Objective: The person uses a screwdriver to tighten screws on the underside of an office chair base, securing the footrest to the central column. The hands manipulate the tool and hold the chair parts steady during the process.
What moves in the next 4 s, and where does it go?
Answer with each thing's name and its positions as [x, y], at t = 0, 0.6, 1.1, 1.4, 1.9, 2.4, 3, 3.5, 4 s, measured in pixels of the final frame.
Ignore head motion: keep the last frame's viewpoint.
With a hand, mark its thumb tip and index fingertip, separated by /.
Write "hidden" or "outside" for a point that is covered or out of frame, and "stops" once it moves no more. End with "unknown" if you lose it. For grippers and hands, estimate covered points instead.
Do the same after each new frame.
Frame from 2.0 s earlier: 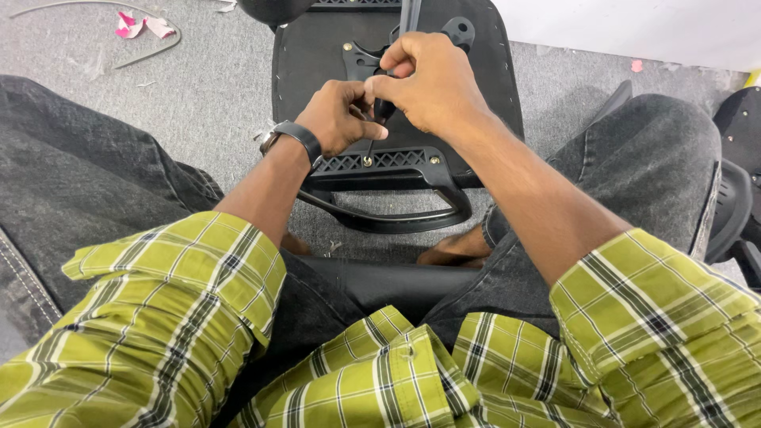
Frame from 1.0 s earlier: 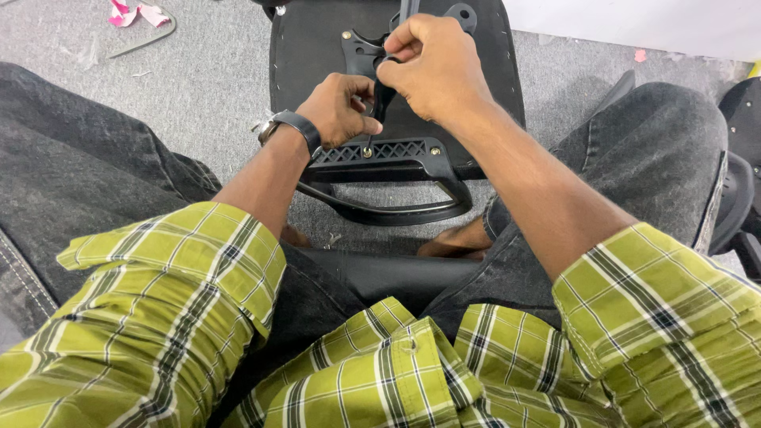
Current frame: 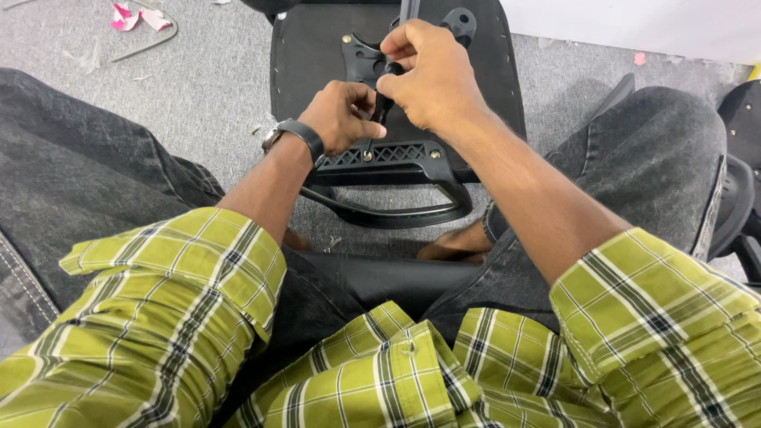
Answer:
right hand: [383, 84]/[390, 52] [387, 72]/[385, 45] [380, 74]/[393, 54] [388, 78]/[381, 46] [390, 82]/[389, 52] [378, 73]/[397, 63] [380, 79]/[393, 64] [375, 70]/[391, 47] [390, 70]/[388, 42]

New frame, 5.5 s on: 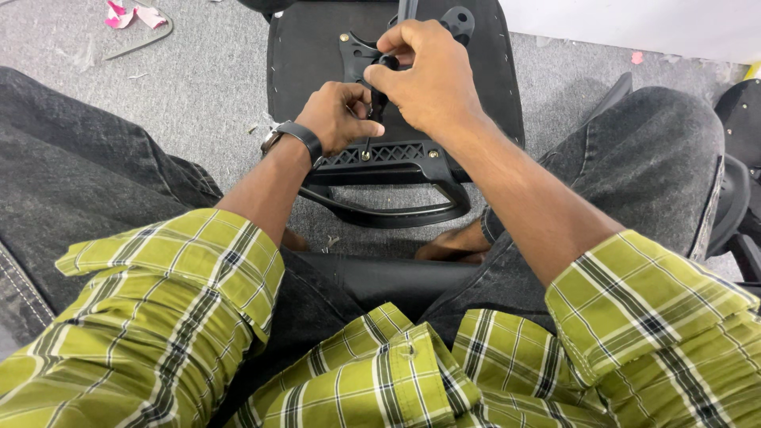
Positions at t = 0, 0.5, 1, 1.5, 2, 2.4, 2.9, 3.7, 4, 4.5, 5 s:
left hand: [378, 133]/[360, 120] [376, 131]/[366, 119] [382, 134]/[365, 111] [378, 132]/[360, 115] [377, 131]/[356, 115] [354, 132]/[355, 102] [363, 166]/[363, 143] [357, 153]/[358, 150] [358, 160]/[359, 149] [369, 119]/[381, 89] [387, 116]/[389, 83]
right hand: [370, 71]/[383, 44] [386, 75]/[386, 51] [379, 65]/[388, 46] [372, 71]/[392, 52] [365, 72]/[388, 45] [380, 79]/[391, 50] [379, 94]/[375, 53] [385, 90]/[386, 55] [378, 86]/[381, 57] [374, 76]/[387, 58] [382, 76]/[400, 43]

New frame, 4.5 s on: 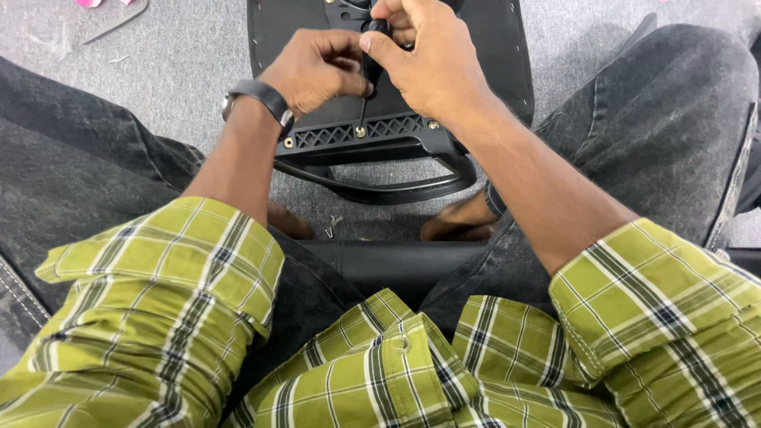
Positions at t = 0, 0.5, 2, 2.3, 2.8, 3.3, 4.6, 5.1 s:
left hand: [365, 89]/[376, 55] [384, 83]/[384, 46] [377, 79]/[382, 61] [385, 89]/[378, 61] [381, 86]/[370, 58] [378, 90]/[375, 64] [380, 92]/[378, 62] [384, 95]/[374, 66]
right hand: [367, 37]/[380, 16] [376, 37]/outside [372, 47]/[364, 15] [371, 44]/[370, 16] [361, 50]/[375, 25] [369, 44]/[379, 28] [393, 53]/[391, 27] [375, 45]/[395, 41]

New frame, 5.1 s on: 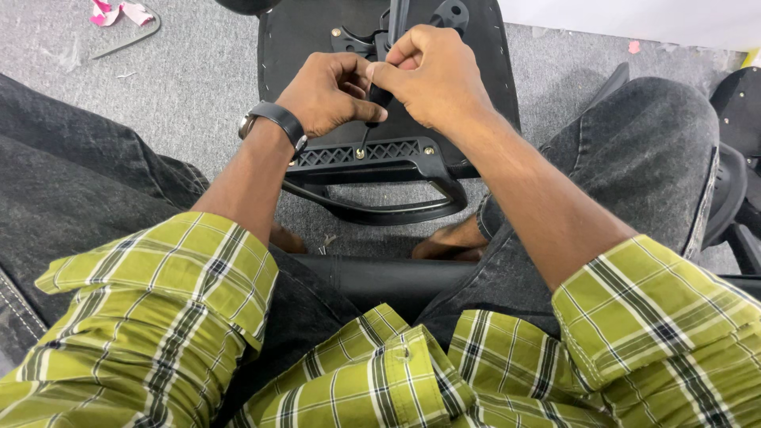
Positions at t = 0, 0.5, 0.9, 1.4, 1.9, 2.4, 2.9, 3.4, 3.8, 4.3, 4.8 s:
black-handled screwdriver: [376, 107] [375, 104] [377, 104] [377, 105] [382, 99] [380, 98] [377, 110] [389, 108] [396, 108] [388, 102] [388, 104]
small silver screw: [359, 152] [360, 153] [361, 154] [362, 149] [364, 145] [363, 146] [364, 147] [373, 143] stops
left hand: [383, 118]/[374, 91] [382, 116]/[370, 97] [377, 113]/[369, 102] [375, 120]/[386, 99] [387, 125]/[372, 103] [390, 122]/[372, 105] [385, 138]/[384, 118] [390, 135]/[378, 125] [392, 131]/[404, 105] [396, 131]/[396, 95] [392, 126]/[395, 102]
right hand: [376, 72]/[395, 68] [375, 68]/[397, 72] [372, 63]/[395, 51] [382, 83]/[388, 57] [385, 77]/[400, 85] [379, 71]/[399, 74] [376, 103]/[387, 79] [388, 79]/[403, 94] [410, 105]/[409, 81] [392, 80]/[403, 84] [393, 103]/[408, 90]

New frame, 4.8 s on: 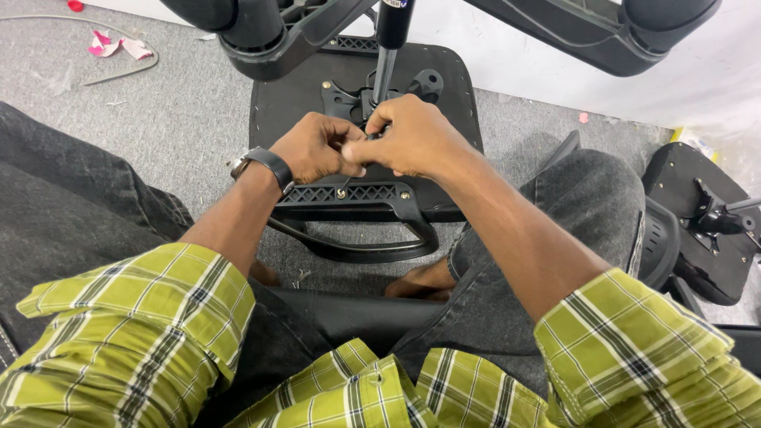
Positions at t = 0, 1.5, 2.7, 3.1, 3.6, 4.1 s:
black-handled screwdriver: [359, 155] [370, 141] [362, 134] [345, 140] [314, 117] [302, 100]
small silver screw: [341, 191] [331, 171] [288, 128] [272, 130] [251, 118] [230, 108]
left hand: [362, 173]/[367, 152] [327, 162]/[327, 166] [287, 136]/[287, 142] [272, 136]/[274, 146] [246, 118]/[251, 126] [233, 112]/[238, 120]
right hand: [363, 156]/[378, 145] [389, 137]/[392, 111] [380, 121]/[369, 137] [336, 144]/[341, 137] [288, 110]/[290, 126] [278, 80]/[284, 112]

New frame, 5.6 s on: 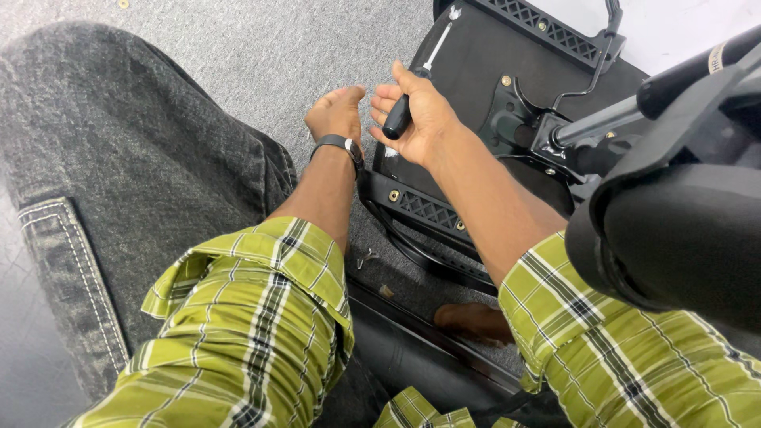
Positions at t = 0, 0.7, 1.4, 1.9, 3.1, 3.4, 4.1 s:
black-handled screwdriver: [413, 88] [413, 93] [437, 140] [484, 171] [527, 210] [527, 227] [494, 226]
black office chair: [535, 140] [535, 140] [535, 140] [535, 140] [508, 162] [508, 165] [497, 171]
left hand: [359, 88]/[352, 89] [346, 103]/[342, 104] [355, 132]/[353, 136] [407, 157]/[400, 155] [414, 243]/[416, 198] [408, 237]/[412, 197] [379, 231]/[382, 195]
right hand: [398, 63]/[378, 90] [398, 70]/[379, 96] [432, 107]/[407, 128] [472, 153]/[444, 167] [507, 226]/[508, 227] [510, 245]/[511, 243] [475, 247]/[475, 240]

